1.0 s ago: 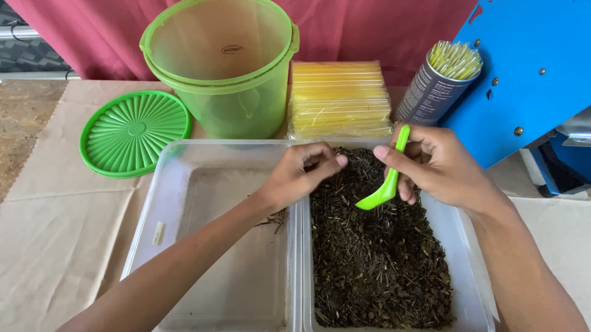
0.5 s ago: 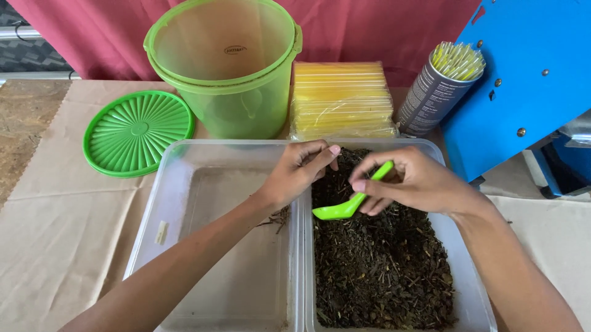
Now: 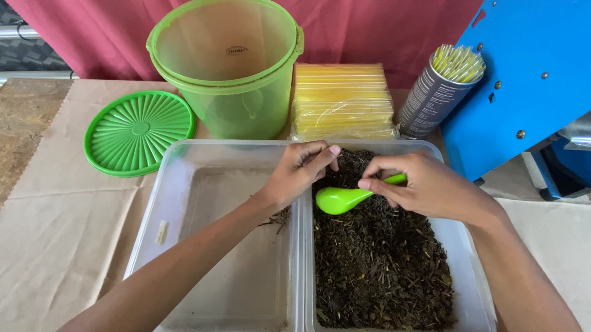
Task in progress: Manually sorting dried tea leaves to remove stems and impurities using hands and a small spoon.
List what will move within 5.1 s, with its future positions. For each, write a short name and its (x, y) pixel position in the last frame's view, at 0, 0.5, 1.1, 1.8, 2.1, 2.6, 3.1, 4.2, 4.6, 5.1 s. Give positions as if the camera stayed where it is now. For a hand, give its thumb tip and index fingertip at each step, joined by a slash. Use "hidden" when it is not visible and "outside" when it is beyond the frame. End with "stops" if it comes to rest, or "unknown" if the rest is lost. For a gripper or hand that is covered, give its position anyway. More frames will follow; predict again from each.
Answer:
small green plastic spoon: (356, 195) (349, 190) (368, 187) (362, 143) (359, 154) (362, 157) (368, 173) (373, 217) (384, 175) (417, 152)
left hand: (337, 148)/(339, 171) (336, 148)/(339, 170) (338, 151)/(336, 174) (336, 145)/(326, 174) (335, 146)/(323, 174) (336, 148)/(324, 176) (340, 151)/(318, 172) (349, 171)/(343, 184) (342, 163)/(350, 158) (348, 183)/(352, 174)
right hand: (362, 186)/(356, 189) (356, 198)/(346, 188) (368, 189)/(366, 188) (373, 151)/(370, 153) (366, 159)/(360, 149) (371, 158)/(362, 154) (375, 175)/(362, 169) (376, 222)/(369, 221) (394, 185)/(378, 173) (418, 146)/(415, 134)

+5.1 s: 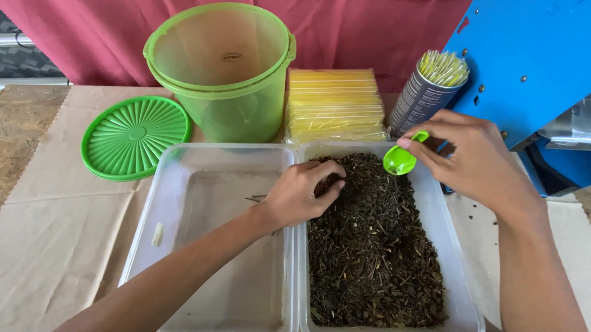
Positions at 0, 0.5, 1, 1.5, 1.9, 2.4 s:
small green plastic spoon: (404, 154) (400, 173) (385, 178) (397, 157) (393, 154) (385, 152)
left hand: (340, 184)/(343, 176) (338, 192)/(347, 186) (337, 184)/(347, 181) (341, 184)/(344, 178) (337, 183)/(346, 182) (344, 168)/(347, 169)
right hand: (405, 147)/(403, 136) (387, 160)/(391, 169) (370, 155)/(381, 174) (393, 136)/(405, 147) (388, 144)/(384, 137) (373, 141)/(382, 153)

